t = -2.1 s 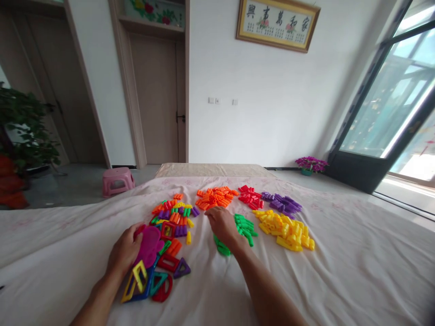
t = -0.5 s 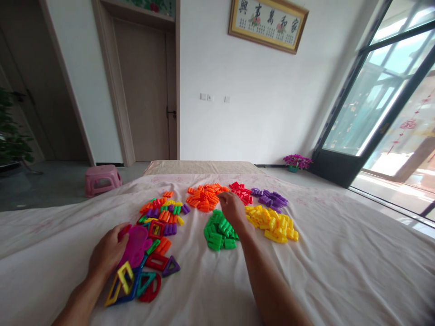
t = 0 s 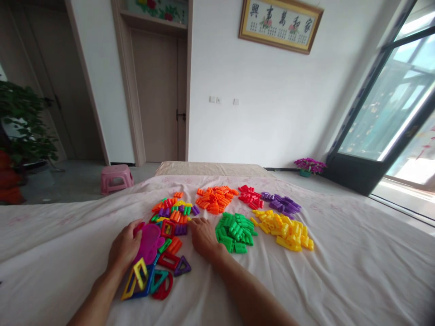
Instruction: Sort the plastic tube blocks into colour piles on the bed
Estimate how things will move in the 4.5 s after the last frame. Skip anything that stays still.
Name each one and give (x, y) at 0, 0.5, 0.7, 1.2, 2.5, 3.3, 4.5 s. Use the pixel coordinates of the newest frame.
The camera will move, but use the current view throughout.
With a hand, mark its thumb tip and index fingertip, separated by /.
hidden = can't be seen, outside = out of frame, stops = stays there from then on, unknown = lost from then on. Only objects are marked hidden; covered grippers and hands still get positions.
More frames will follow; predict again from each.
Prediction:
magenta plastic toy plate: (150, 242) (146, 240) (144, 236) (122, 238) (100, 245) stops
yellow tube block: (190, 219) (207, 208) (232, 199) (269, 199) hidden hidden hidden
purple tube block: (180, 230) (180, 230) (180, 230) (180, 230) (213, 200) (274, 191) hidden
left hand: (139, 229)/(141, 221) (135, 226)/(134, 216) (130, 225)/(125, 216) (106, 228)/(95, 220) (135, 228)/(138, 226) stops
right hand: (194, 230)/(187, 226) (209, 210)/(207, 207) (233, 200)/(230, 197) (269, 199)/(267, 195) (216, 204)/(215, 196) (271, 191)/(274, 186) (198, 214)/(197, 214)

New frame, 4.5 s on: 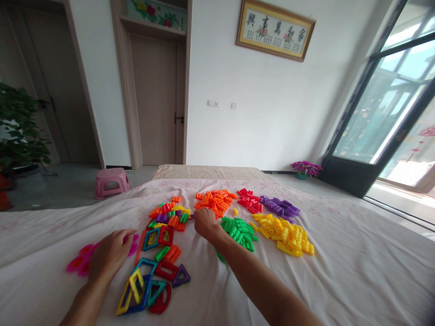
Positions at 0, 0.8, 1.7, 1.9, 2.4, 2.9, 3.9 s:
green tube block: (184, 218) (184, 218) (186, 218) (197, 215) (205, 220) (214, 225) (214, 225)
right hand: (197, 219)/(195, 219) (262, 202)/(258, 196) (191, 220)/(185, 215) (202, 213)/(196, 210) (208, 218)/(202, 218) (182, 235)/(180, 231) (192, 216)/(189, 207)

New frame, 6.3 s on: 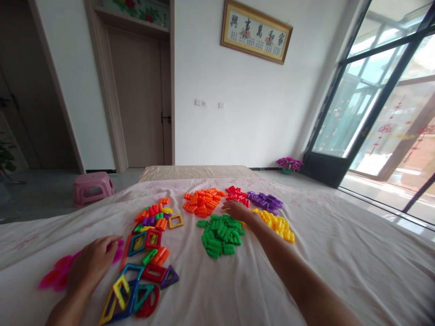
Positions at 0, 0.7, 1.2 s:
right hand: (228, 211)/(223, 210) (246, 217)/(243, 218) (194, 214)/(187, 211)

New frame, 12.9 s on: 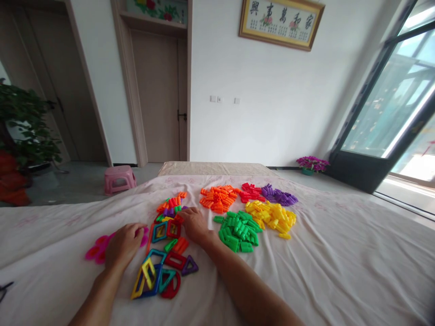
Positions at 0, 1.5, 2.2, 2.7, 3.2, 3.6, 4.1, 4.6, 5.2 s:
orange tube block: (180, 245) (180, 245) (187, 238) (215, 194) hidden hidden hidden hidden hidden
green tube block: (171, 244) (171, 244) (171, 244) (171, 244) (171, 244) (163, 248) (164, 251) (218, 210) hidden
right hand: (186, 221)/(176, 214) (186, 231)/(182, 226) (187, 249)/(185, 237) (215, 198)/(214, 190) (173, 252)/(169, 246) (165, 247)/(163, 248) (168, 255)/(165, 248) (224, 214)/(216, 211) (188, 215)/(183, 208)

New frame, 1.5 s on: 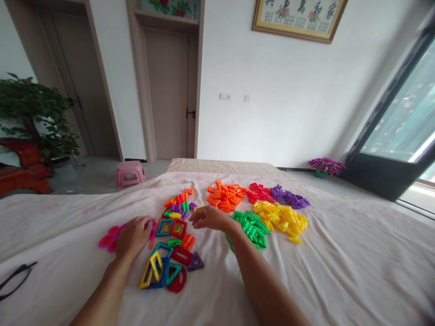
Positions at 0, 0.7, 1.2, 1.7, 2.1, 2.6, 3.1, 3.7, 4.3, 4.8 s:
orange tube block: (188, 242) (194, 235) (224, 193) hidden hidden hidden hidden hidden hidden hidden
green tube block: (175, 243) (175, 243) (175, 243) (175, 243) (171, 242) (172, 246) (226, 209) hidden hidden hidden
purple tube block: (192, 206) (192, 206) (192, 206) (192, 206) (192, 206) (192, 206) (192, 206) (192, 206) (189, 208) (255, 198)
right hand: (194, 228)/(189, 223) (194, 246)/(192, 233) (224, 197)/(222, 189) (181, 248)/(177, 242) (173, 242)/(171, 243) (176, 251)/(173, 243) (233, 213)/(224, 210) (196, 212)/(191, 205) (192, 209)/(192, 208) (255, 200)/(252, 197)

